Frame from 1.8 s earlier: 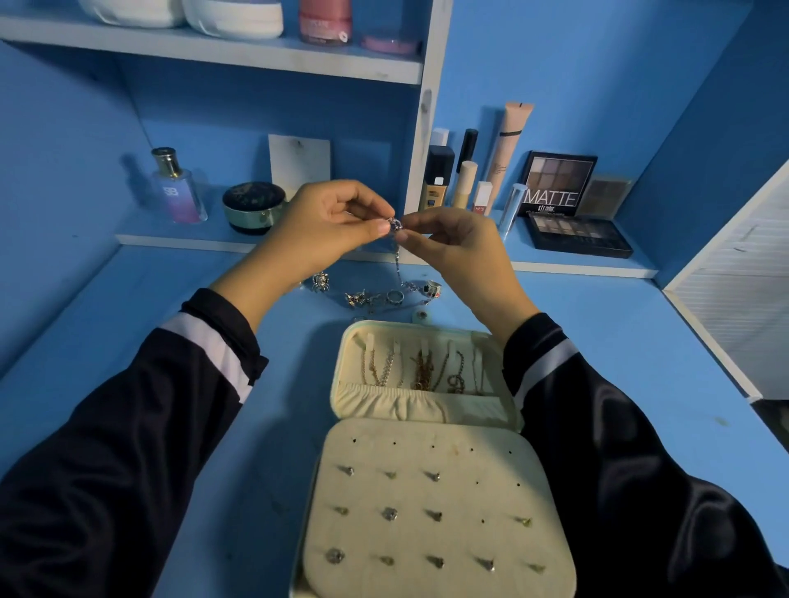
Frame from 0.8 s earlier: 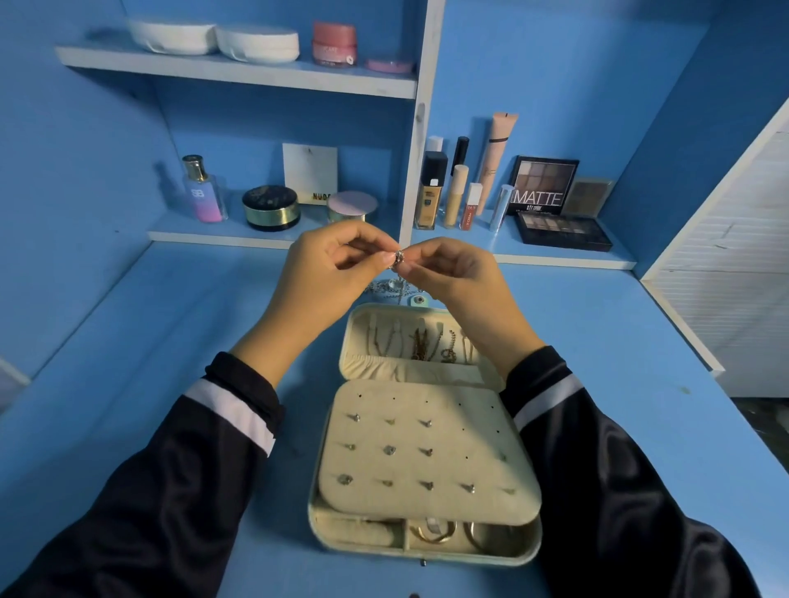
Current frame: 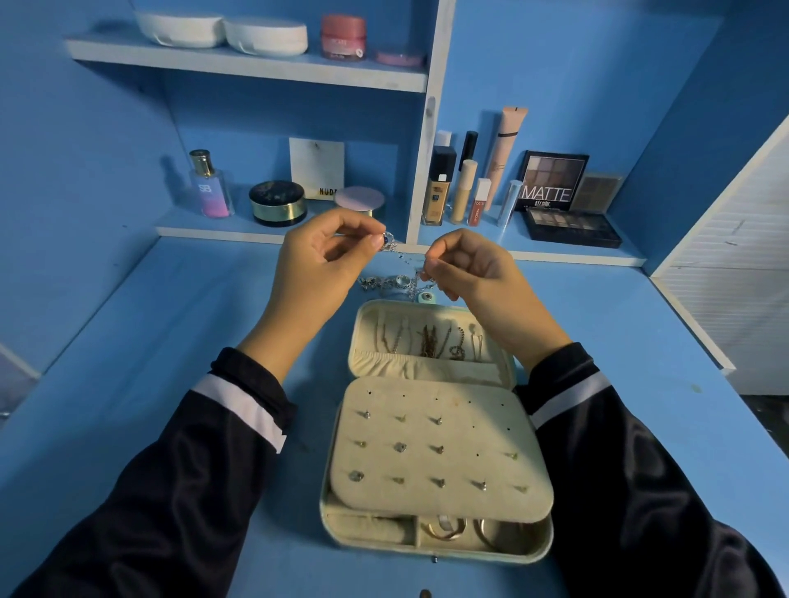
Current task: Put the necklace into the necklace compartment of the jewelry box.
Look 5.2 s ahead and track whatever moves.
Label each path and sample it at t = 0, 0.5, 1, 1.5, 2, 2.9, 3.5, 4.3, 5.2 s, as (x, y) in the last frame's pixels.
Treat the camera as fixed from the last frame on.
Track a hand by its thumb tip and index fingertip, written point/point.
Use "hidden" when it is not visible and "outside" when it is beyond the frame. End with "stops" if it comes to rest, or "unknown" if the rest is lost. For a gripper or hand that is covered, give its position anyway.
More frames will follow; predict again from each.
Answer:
silver necklace with round pendant: (402, 255) (403, 250) (398, 247) (406, 268) (427, 276) (408, 245) (435, 254) (397, 265) (376, 350)
left hand: (379, 238)/(383, 229) (369, 231)/(372, 222) (360, 241)/(369, 220) (361, 265)/(381, 252) (424, 281)/(426, 266) (374, 259)/(383, 253) (426, 245)/(430, 232) (404, 203)/(406, 200) (385, 307)/(389, 306)
right hand: (430, 263)/(430, 259) (434, 263)/(430, 265) (453, 249)/(444, 252) (440, 253)/(433, 251) (426, 255)/(421, 248) (447, 228)/(441, 234) (434, 215)/(430, 218) (464, 255)/(461, 254) (446, 318)/(445, 320)

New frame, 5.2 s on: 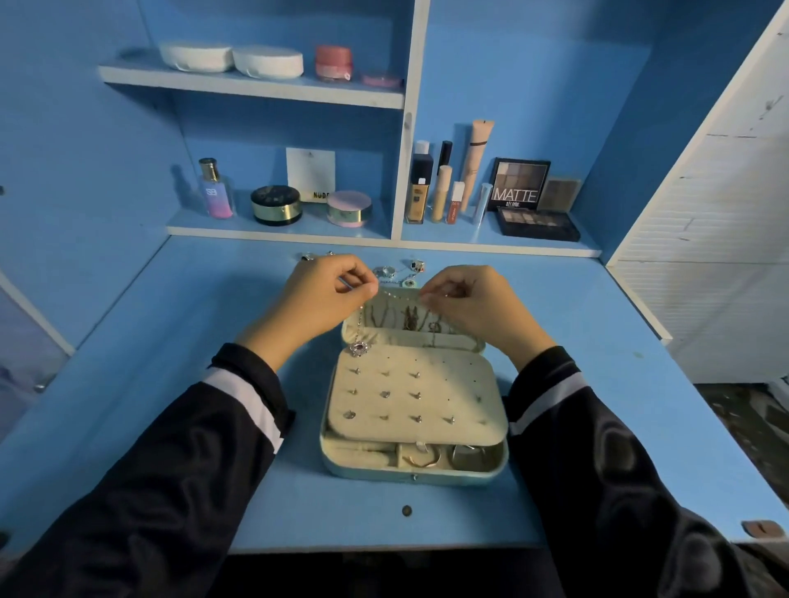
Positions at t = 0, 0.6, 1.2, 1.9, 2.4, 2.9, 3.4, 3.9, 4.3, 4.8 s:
silver necklace with round pendant: (365, 325) (361, 327) (362, 327) (372, 328) (379, 322) (375, 322) (364, 336) (371, 331) (389, 294) (388, 279)
left hand: (372, 289)/(375, 288) (372, 287)/(374, 289) (372, 292)/(377, 293) (373, 301)/(381, 298) (377, 299)/(385, 297) (371, 324)/(378, 319) (362, 341)/(371, 338) (373, 321)/(378, 320) (388, 284)/(394, 283) (380, 267)/(386, 269)
right hand: (424, 297)/(423, 299) (417, 289)/(413, 289) (419, 292)/(412, 294) (405, 296)/(400, 296) (409, 300)/(397, 300) (398, 315)/(394, 310) (391, 342)/(385, 335) (391, 340)/(385, 330) (381, 301)/(386, 302) (393, 287)/(394, 291)

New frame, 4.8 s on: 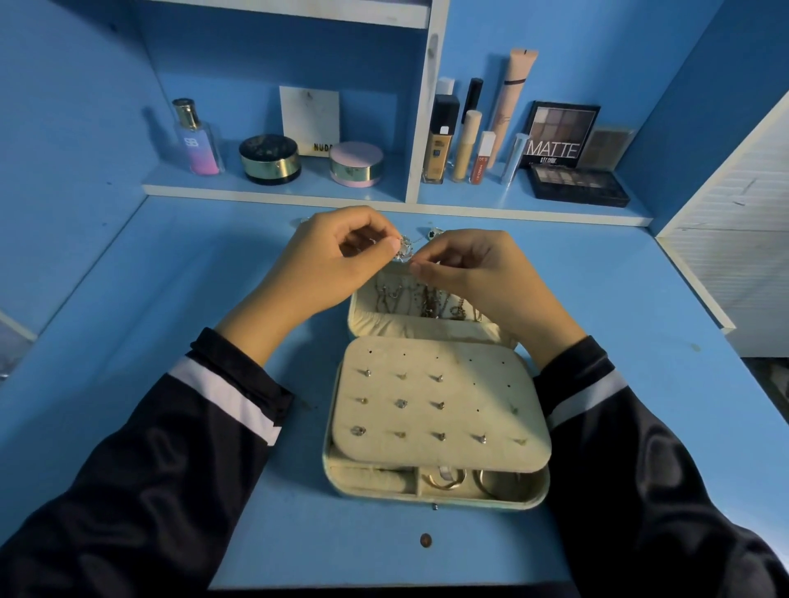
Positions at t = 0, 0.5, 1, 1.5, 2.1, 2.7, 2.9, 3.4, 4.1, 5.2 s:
silver necklace with round pendant: (404, 255) (406, 243) (410, 240) (408, 261) (411, 289) (412, 309) (409, 305) (413, 308) (420, 306) (421, 302)
left hand: (395, 240)/(402, 243) (396, 229)/(402, 229) (396, 228)/(405, 222) (395, 246)/(403, 246) (390, 282)/(403, 276) (402, 310)/(416, 303) (399, 305)/(410, 298) (404, 318)/(410, 312) (407, 311)/(413, 306) (410, 317)/(408, 323)
right hand: (411, 265)/(412, 269) (407, 266)/(410, 263) (413, 254)/(412, 254) (430, 262)/(424, 255) (429, 290)/(421, 287) (424, 306)/(419, 304) (423, 303)/(419, 300) (435, 299)/(424, 300) (444, 303)/(437, 304) (443, 300)/(435, 301)

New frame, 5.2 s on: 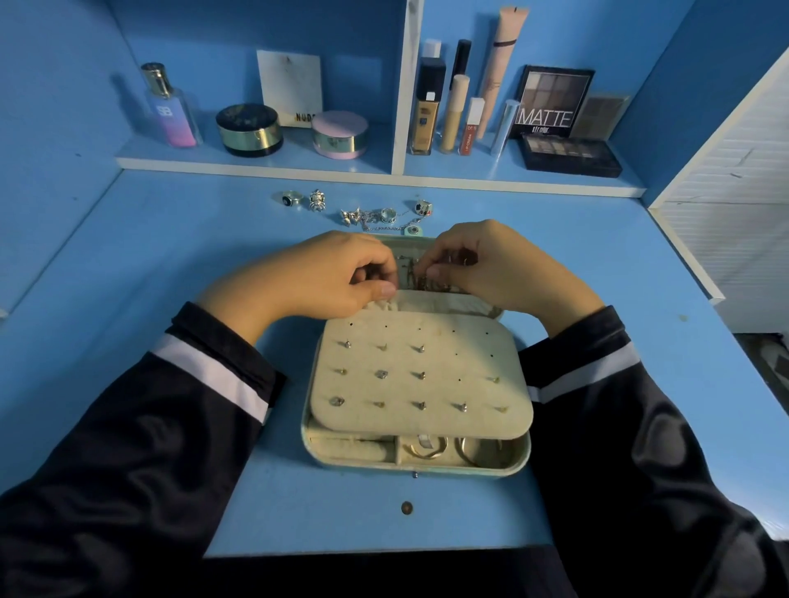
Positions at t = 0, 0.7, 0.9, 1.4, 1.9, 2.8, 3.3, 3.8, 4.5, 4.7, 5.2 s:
silver necklace with round pendant: (406, 275) (401, 269) (401, 269) (409, 276) (410, 278) (409, 276) (386, 273) stops
thin silver chain necklace: (386, 228) (386, 228) (386, 228) (386, 228) (386, 228) (386, 228) (386, 228) (386, 228) (394, 207) (397, 204) (386, 169)
left hand: (394, 290)/(391, 295) (388, 257)/(389, 255) (389, 260)/(397, 258) (396, 286)/(401, 289) (401, 290)/(402, 291) (399, 290)/(392, 296) (386, 224)/(391, 226) (370, 202)/(374, 202) (369, 215)/(370, 213) (370, 205)/(369, 207) (369, 157)/(366, 155)
right hand: (428, 272)/(419, 273) (426, 255)/(403, 249) (427, 259)/(407, 264) (432, 276)/(419, 283) (431, 286)/(423, 288) (431, 288)/(429, 288) (434, 230)/(426, 230) (415, 203)/(409, 195) (424, 193)/(415, 196) (427, 179)/(419, 184) (446, 138)/(438, 146)

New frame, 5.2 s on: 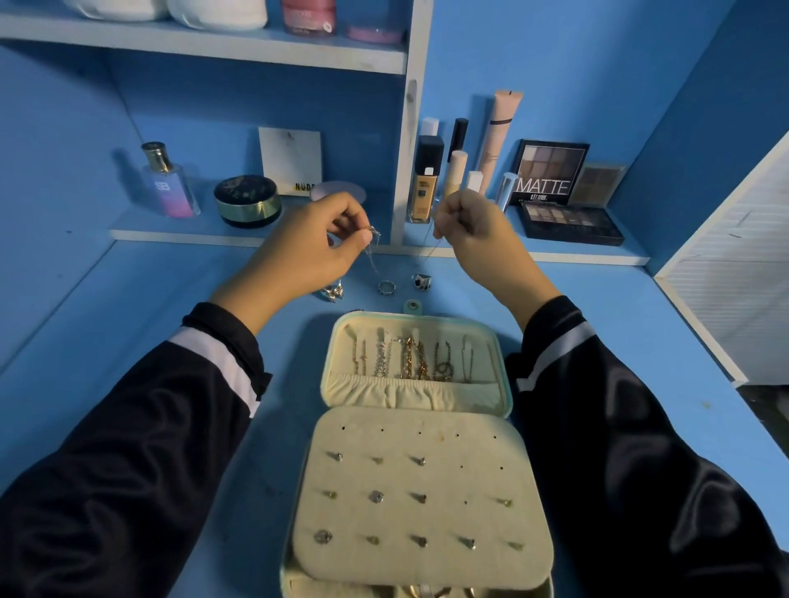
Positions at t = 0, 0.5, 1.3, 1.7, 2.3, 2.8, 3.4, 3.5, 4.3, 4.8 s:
thin silver chain necklace: (382, 271) (420, 263) (453, 421) (472, 404) (484, 374) (476, 367) (467, 367) stops
left hand: (367, 234)/(364, 232) (370, 231)/(367, 228) (415, 368)/(413, 361) (430, 368)/(433, 360) (476, 345)/(471, 332) (461, 329)/(467, 326) (451, 327)/(463, 326) stops
right hand: (446, 215)/(437, 222) (456, 195)/(447, 203) (457, 318)/(456, 324) (471, 331)/(469, 339) (474, 325)/(472, 330) (486, 335)/(480, 334) (488, 335)/(471, 335) (490, 329)/(478, 331) (486, 329)/(469, 330) (486, 323)/(474, 331)

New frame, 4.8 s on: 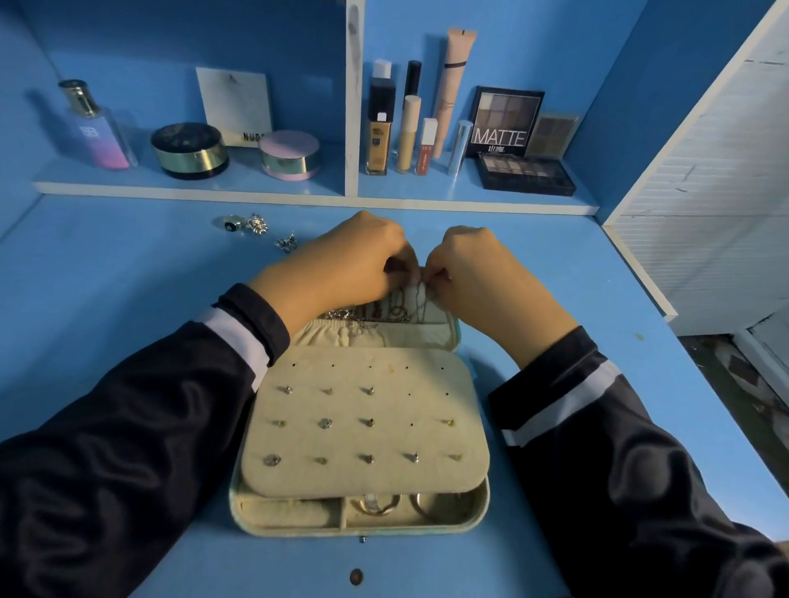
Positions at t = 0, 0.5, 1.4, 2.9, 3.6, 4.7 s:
thin silver chain necklace: (413, 301) (410, 304) (373, 319) (368, 308) (409, 261) (415, 296)
left hand: (410, 272)/(420, 277) (390, 271)/(410, 289) (341, 316)/(354, 308) (362, 304)/(366, 296) (416, 286)/(415, 277) (391, 304)/(396, 297)
right hand: (439, 268)/(429, 278) (439, 284)/(433, 293) (415, 310)/(410, 311) (376, 303)/(379, 300) (429, 231)/(433, 234) (433, 283)/(428, 278)

